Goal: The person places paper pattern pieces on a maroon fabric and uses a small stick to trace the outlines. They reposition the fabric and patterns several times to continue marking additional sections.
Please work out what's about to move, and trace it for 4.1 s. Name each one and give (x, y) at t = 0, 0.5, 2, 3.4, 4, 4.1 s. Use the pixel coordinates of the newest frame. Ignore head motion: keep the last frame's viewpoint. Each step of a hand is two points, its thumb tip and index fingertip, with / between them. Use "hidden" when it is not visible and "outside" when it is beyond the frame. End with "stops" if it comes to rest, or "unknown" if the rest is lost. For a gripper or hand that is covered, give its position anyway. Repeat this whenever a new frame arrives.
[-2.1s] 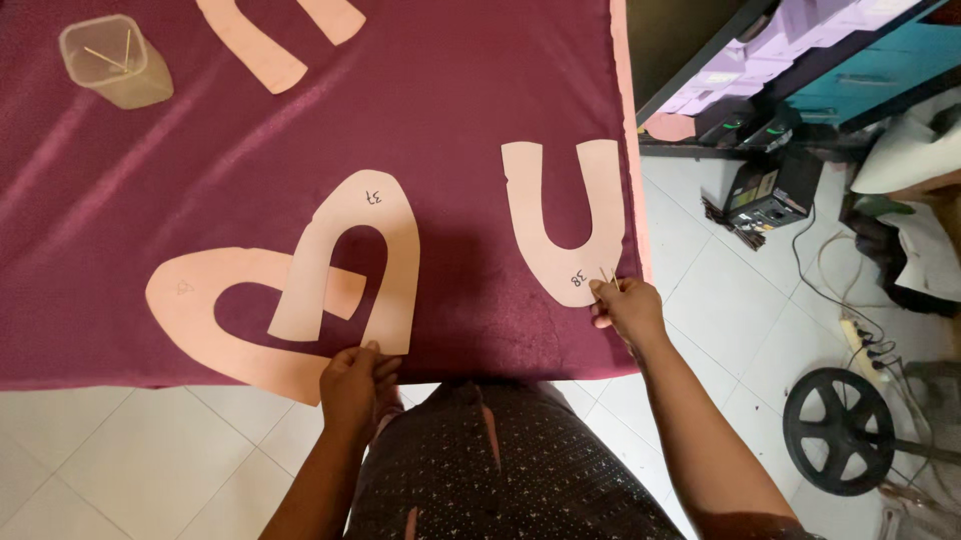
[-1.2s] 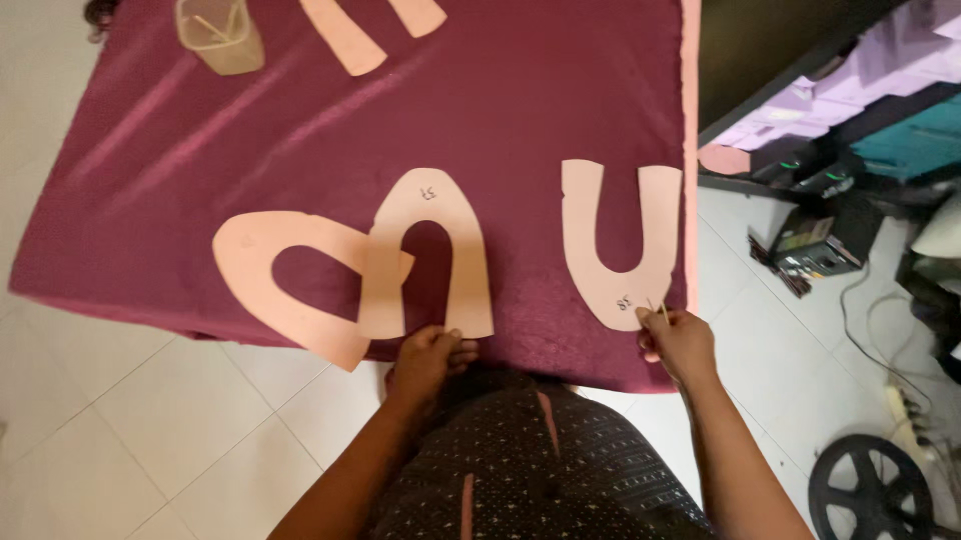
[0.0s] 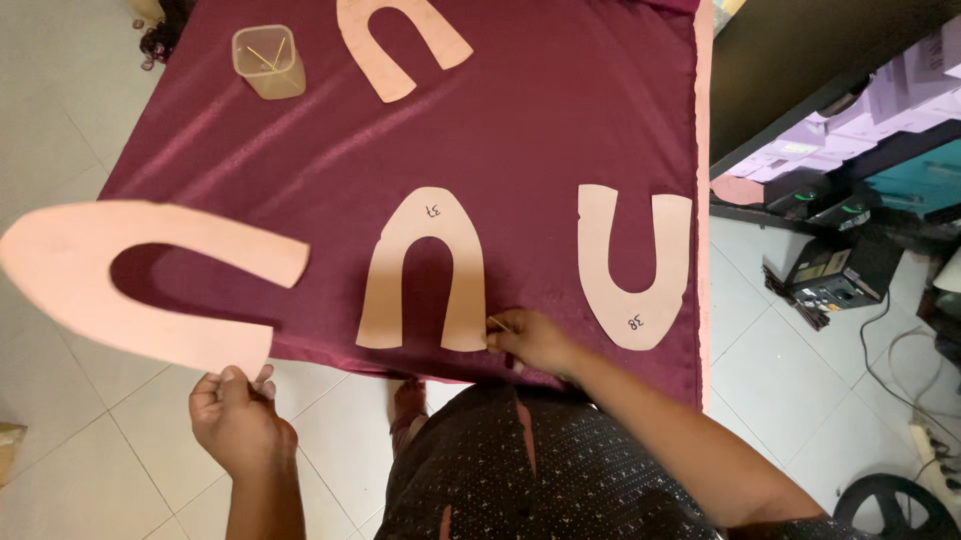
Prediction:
peach U-shaped paper pattern: (68, 258) (537, 178) (596, 165) stops
small thin tracing stick: (502, 326) hidden (660, 273) (701, 288) (683, 281) (665, 277)
left hand: (235, 367)/(231, 364) (469, 300)/(476, 296) (543, 272)/(535, 239) stops
right hand: (486, 334)/(482, 326) (602, 311)/(594, 303) (636, 271)/(648, 268) (670, 284)/(692, 287) (653, 286)/(680, 271) (636, 279)/(661, 267)

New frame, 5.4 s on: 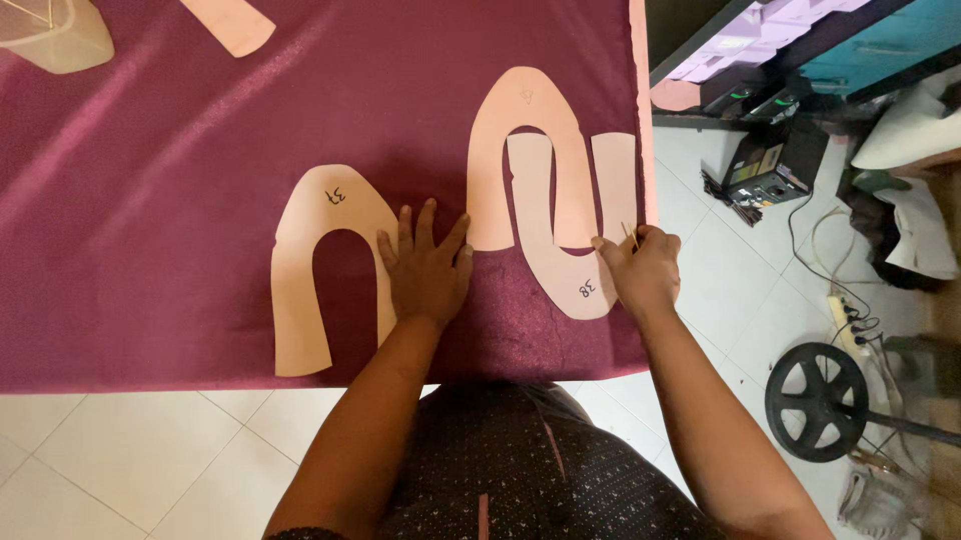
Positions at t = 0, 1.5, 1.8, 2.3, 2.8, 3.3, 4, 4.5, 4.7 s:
pale paper pattern marked 38: (583, 280) (582, 276) (582, 276) (587, 280) (600, 292) stops
small thin tracing stick: (635, 237) (647, 215) (645, 216) (651, 219) (659, 228) (599, 219) (652, 261) (655, 233) (673, 233)
left hand: (475, 241)/(471, 206) (478, 240)/(469, 209) (482, 245)/(473, 203) (485, 231)/(492, 197) (465, 233)/(475, 200) (484, 196)/(460, 184) (484, 215)/(469, 187) stops
right hand: (590, 237)/(643, 226) (615, 218)/(634, 214) (613, 217)/(632, 210) (619, 221)/(634, 214) (625, 229)/(646, 212) (558, 231)/(596, 216) (604, 254)/(659, 242) (603, 238)/(652, 222) (635, 237)/(668, 224)

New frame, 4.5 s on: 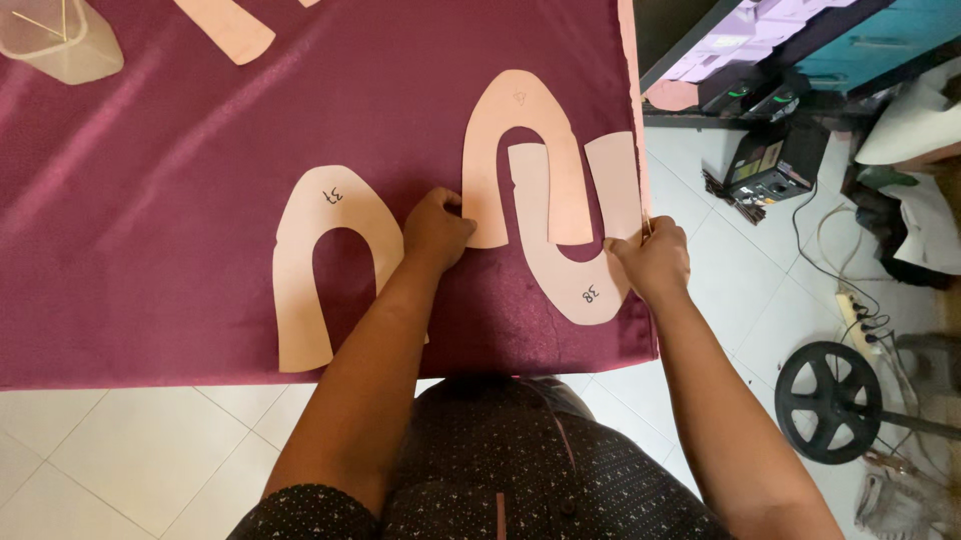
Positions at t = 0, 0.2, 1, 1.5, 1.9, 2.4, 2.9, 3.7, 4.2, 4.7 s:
pale paper pattern marked 38: (586, 288) (589, 285) (616, 296) (618, 351) (592, 302) (584, 286) stops
small thin tracing stick: (649, 226) (666, 226) (680, 274) (684, 308) (649, 282) (643, 269) (635, 259) (634, 266) stops
left hand: (482, 215)/(465, 189) (481, 212)/(464, 187) (478, 214)/(463, 190) (482, 213)/(465, 190) (484, 213)/(464, 188) (482, 216)/(463, 184) (481, 216)/(464, 185) (472, 228)/(459, 198) stops
right hand: (597, 233)/(646, 216) (629, 231)/(662, 217) (652, 274)/(652, 289) (652, 314)/(653, 326) (617, 281)/(632, 286) (609, 268)/(625, 271) (606, 255)/(624, 259) (607, 265)/(628, 270) (608, 266)/(630, 269) (605, 267)/(632, 256)

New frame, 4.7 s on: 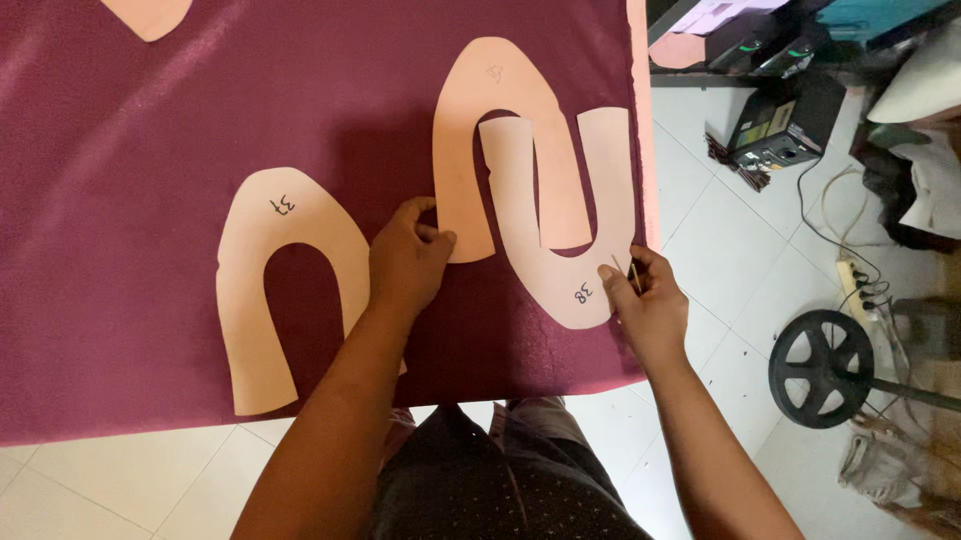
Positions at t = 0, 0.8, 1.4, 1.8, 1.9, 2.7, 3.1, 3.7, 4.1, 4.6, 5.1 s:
pale paper pattern marked 38: (578, 285) (566, 290) (551, 288) (553, 284) (554, 279) (562, 278) (568, 285) stops
small thin tracing stick: (635, 276) (608, 286) (572, 288) (580, 268) (591, 261) (596, 258) (594, 254) (601, 245) (639, 256) (638, 257) (615, 253)
left hand: (451, 235)/(433, 203) (450, 235)/(432, 200) (449, 236)/(434, 200) (452, 271)/(441, 223) (450, 268)/(442, 225) (449, 260)/(456, 231) (475, 253)/(467, 215) (474, 252)/(480, 215) (474, 258)/(499, 222) (476, 257)/(499, 219) (480, 249)/(474, 211)
right hand: (604, 272)/(634, 256) (576, 288)/(601, 260) (540, 310)/(557, 273) (550, 298)/(576, 248) (554, 286)/(595, 237) (555, 277)/(596, 234) (567, 266)/(591, 234) (578, 257)/(600, 227) (597, 267)/(636, 240) (597, 271)/(634, 240) (598, 270)/(607, 236)

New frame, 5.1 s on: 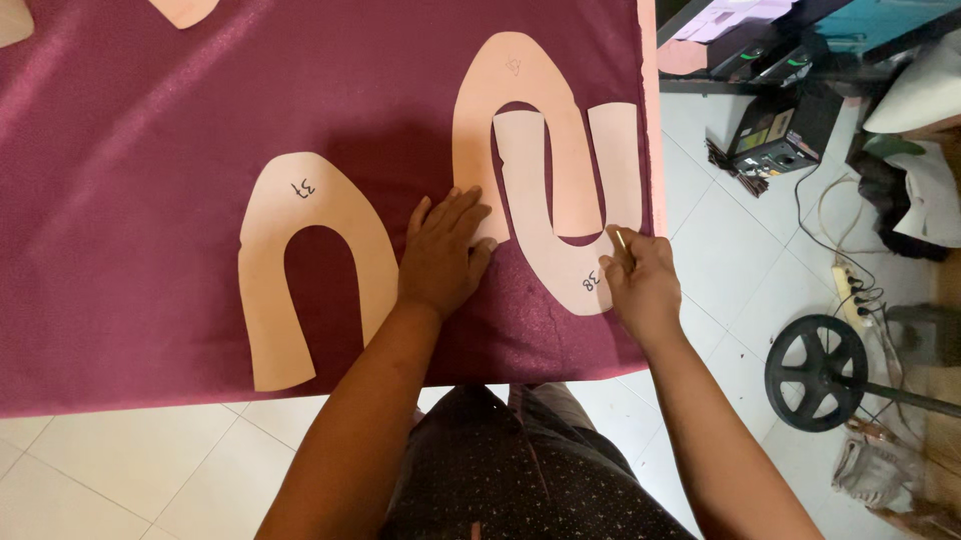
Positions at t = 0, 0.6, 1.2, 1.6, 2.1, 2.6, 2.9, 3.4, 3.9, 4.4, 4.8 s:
small thin tracing stick: (622, 245) (594, 251) (590, 247) (604, 195) (581, 260) (576, 255) (580, 258) (611, 195) (535, 38) (538, 45) (538, 47)
left hand: (495, 235)/(491, 198) (493, 233)/(486, 197) (458, 234)/(459, 201) (465, 245)/(452, 198) (467, 247)/(465, 206) (467, 244)/(464, 203) (466, 247)/(464, 208) (467, 248)/(450, 201) stops
right hand: (605, 260)/(615, 229) (603, 263)/(587, 232) (609, 266)/(586, 235) (600, 198)/(597, 188) (542, 292)/(578, 244) (545, 309)/(583, 247) (547, 310)/(586, 251) (579, 207)/(599, 185) (496, 82)/(518, 24) (488, 84)/(507, 22) (486, 82)/(509, 23)

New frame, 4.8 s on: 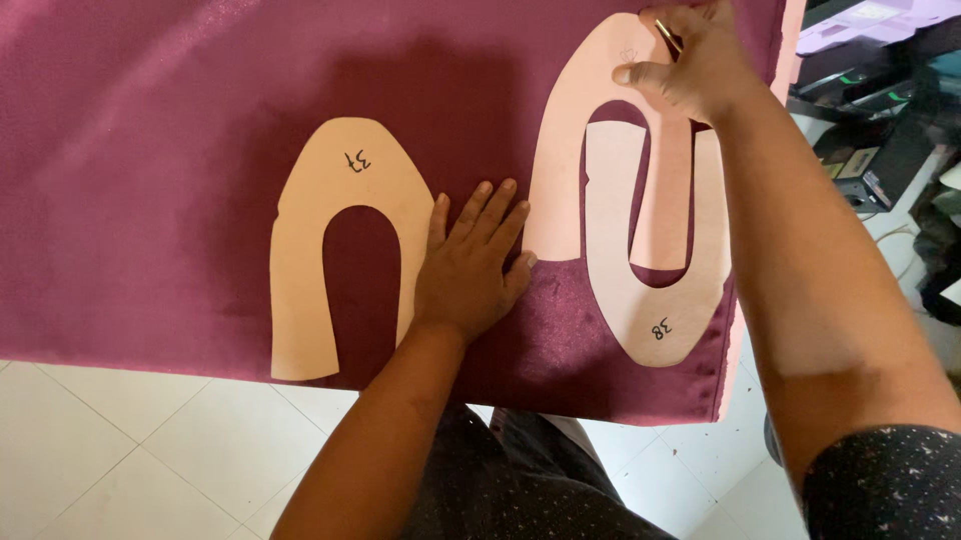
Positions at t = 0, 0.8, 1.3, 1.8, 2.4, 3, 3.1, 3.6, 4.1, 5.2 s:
small thin tracing stick: (667, 37) (717, 273) (728, 269) (728, 273) (660, 294) (615, 337) (604, 348) (564, 387) (520, 373) hidden
left hand: (531, 255)/(522, 203) (542, 249)/(534, 187) (554, 248)/(547, 182) (555, 247)/(548, 180) (549, 247)/(541, 182) (547, 249)/(540, 182) (546, 248)/(538, 183) (539, 271)/(525, 198) (535, 287)/(535, 224) (522, 272)/(521, 234)
right hand: (594, 69)/outside (677, 269)/(729, 262) (670, 268)/(731, 260) (670, 271)/(728, 262) (609, 339)/(654, 276) (609, 343)/(642, 289) (591, 367)/(611, 324) (546, 379)/(587, 340) (504, 363)/(544, 320) (724, 465)/(738, 462)

